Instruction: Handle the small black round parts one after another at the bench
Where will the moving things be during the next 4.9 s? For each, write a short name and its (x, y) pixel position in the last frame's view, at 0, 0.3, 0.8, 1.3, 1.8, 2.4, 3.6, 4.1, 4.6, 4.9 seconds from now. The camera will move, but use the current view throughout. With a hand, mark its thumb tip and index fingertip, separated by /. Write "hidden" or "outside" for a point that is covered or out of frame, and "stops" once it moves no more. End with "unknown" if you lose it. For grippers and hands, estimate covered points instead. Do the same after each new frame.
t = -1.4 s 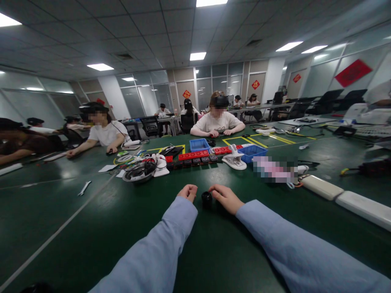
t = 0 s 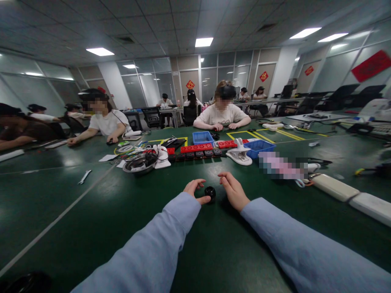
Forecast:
left hand: (209, 197)/(205, 182) (209, 196)/(206, 181) (212, 197)/(209, 186) (210, 200)/(208, 188) (212, 203)/(211, 191) (212, 207)/(213, 191) (208, 197)/(208, 185) (208, 198)/(208, 185) (210, 198)/(206, 189) (211, 200)/(210, 188)
right hand: (222, 178)/(219, 177) (216, 186)/(210, 181) (210, 199)/(211, 196) (213, 208)/(208, 195) (214, 209)/(212, 201) (213, 213)/(209, 200) (212, 203)/(206, 194) (213, 202)/(209, 197) (209, 204)/(208, 193) (214, 206)/(206, 194)

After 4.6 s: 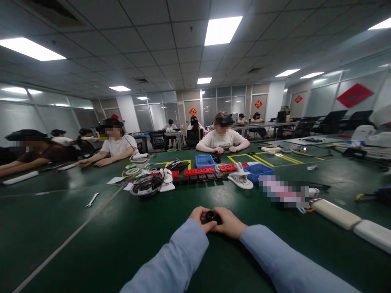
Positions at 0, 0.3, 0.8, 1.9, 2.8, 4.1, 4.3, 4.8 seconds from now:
right hand: (212, 230)/(211, 218) (217, 232)/(209, 218) (213, 231)/(213, 222) (213, 231)/(214, 222) (213, 231)/(216, 224) (211, 231)/(212, 219) (213, 224)/(209, 209) (210, 224)/(209, 214)

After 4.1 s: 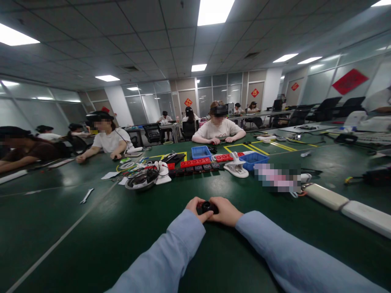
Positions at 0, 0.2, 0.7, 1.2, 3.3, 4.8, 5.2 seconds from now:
black round housing: (206, 208) (207, 206) (206, 210) (202, 209) hidden (68, 262) (68, 262)
small black round insert: hidden hidden (209, 206) (217, 196) (214, 205) (214, 205) (220, 208)
left hand: (209, 213)/(205, 204) (209, 214)/(204, 200) (208, 218)/(206, 208) (206, 215)/(203, 203) (135, 226)/(132, 217) (141, 232)/(134, 233) (83, 245)/(83, 232)
right hand: (207, 219)/(208, 208) (209, 213)/(205, 198) (206, 213)/(205, 203) (216, 201)/(216, 193) (214, 212)/(211, 201) (212, 211)/(208, 200) (217, 213)/(213, 202)

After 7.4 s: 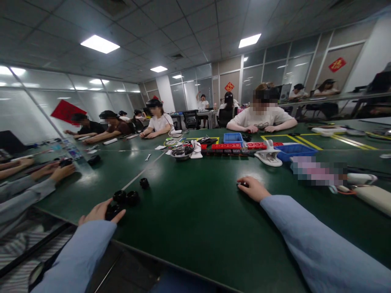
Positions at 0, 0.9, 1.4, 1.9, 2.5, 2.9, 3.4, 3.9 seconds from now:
black round housing: hidden (115, 213) (114, 212) (122, 206) (127, 201) (126, 202) (155, 217) (219, 181)
black round housing: hidden hidden (108, 205) (119, 199) (123, 195) stops
black round housing: (120, 197) (123, 195) (124, 194) (129, 191) (132, 188) stops
black round housing: (132, 198) (132, 198) (132, 198) (134, 197) (138, 192) stops

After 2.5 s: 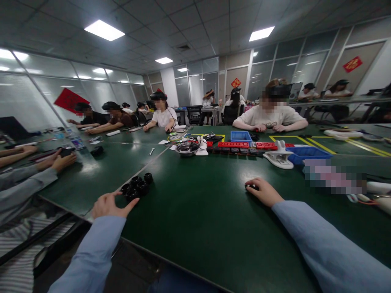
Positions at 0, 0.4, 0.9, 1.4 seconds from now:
black round housing: (131, 195) (130, 196) (160, 214) (227, 181)
left hand: (136, 197)/(119, 191) (136, 199)/(127, 193) (162, 218)/(157, 207) (230, 187)/(226, 178)

